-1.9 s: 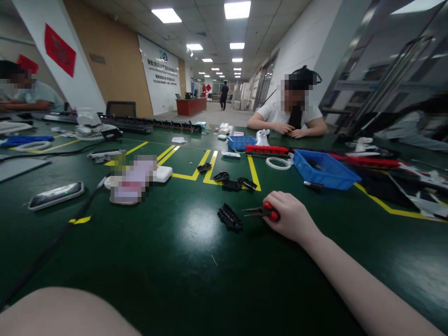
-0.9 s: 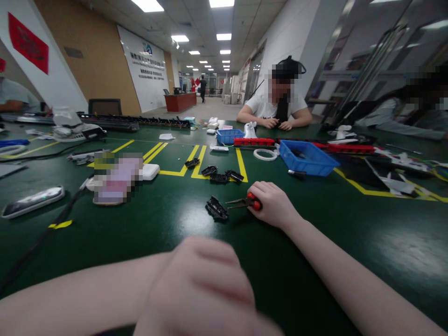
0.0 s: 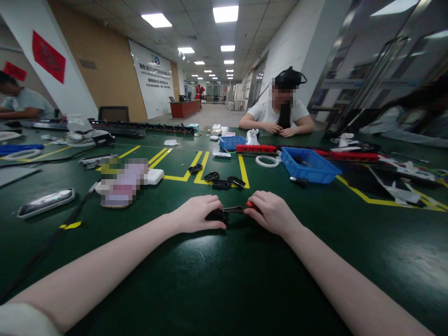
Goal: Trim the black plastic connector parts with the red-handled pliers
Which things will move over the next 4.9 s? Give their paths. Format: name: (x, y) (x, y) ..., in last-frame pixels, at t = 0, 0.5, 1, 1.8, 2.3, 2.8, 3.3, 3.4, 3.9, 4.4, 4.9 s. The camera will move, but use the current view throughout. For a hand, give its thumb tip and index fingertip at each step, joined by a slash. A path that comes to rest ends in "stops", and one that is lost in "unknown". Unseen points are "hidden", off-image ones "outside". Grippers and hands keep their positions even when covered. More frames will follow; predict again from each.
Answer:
left hand: (226, 227)/(220, 214) (227, 232)/(224, 216) (227, 230)/(226, 215) (225, 225)/(227, 214) (224, 222)/(227, 210) (224, 222)/(230, 208) (225, 220)/(229, 208) (224, 220)/(230, 207) stops
right hand: (243, 208)/(249, 208) (248, 201)/(249, 207) stops

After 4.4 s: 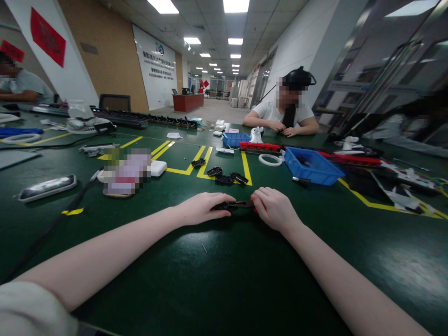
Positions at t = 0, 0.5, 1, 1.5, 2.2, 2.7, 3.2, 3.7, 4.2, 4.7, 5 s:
right hand: (252, 195)/(253, 203) (252, 195)/(254, 204) (251, 195)/(254, 203) (252, 195)/(254, 202) (251, 195)/(254, 205) (243, 203)/(254, 205) (249, 208)/(253, 205) (251, 207)/(253, 205) stops

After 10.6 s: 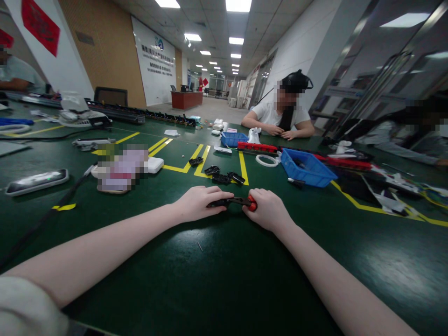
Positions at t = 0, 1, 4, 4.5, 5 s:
red-handled needle-nose pliers: (248, 203) (254, 204) (271, 213) stops
left hand: (223, 208)/(234, 195) (223, 212)/(229, 204) unknown
right hand: (245, 205)/(251, 205) (247, 210)/(253, 203) (277, 226)/(276, 199) (278, 225)/(272, 202) (280, 224)/(278, 200)

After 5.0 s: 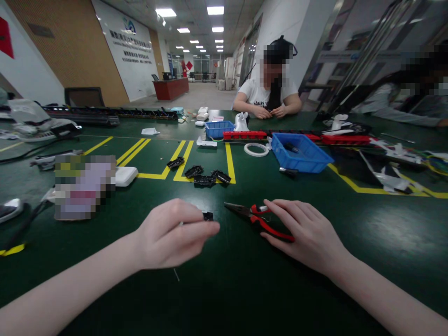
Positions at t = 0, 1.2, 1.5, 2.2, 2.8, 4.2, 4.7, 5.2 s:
red-handled needle-nose pliers: (260, 217) (260, 231) (259, 232) stops
black plastic connector part: (206, 217) (209, 226) (207, 226) (209, 227) (214, 228) stops
right hand: (268, 230)/(263, 203) (269, 243)/(265, 213) (267, 246)/(263, 215) (266, 247)/(262, 217) (266, 251)/(260, 221) (267, 251)/(260, 222) (267, 250)/(259, 220) (266, 250)/(261, 216)

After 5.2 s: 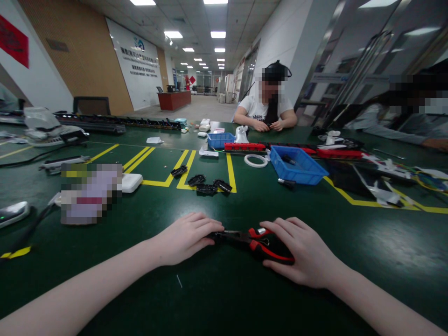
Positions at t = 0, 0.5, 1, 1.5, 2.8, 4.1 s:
left hand: (210, 239)/(225, 230) (211, 241)/(225, 231) (211, 240)/(226, 229) (209, 241)/(226, 229) (208, 232)/(215, 231) (211, 242)/(221, 236)

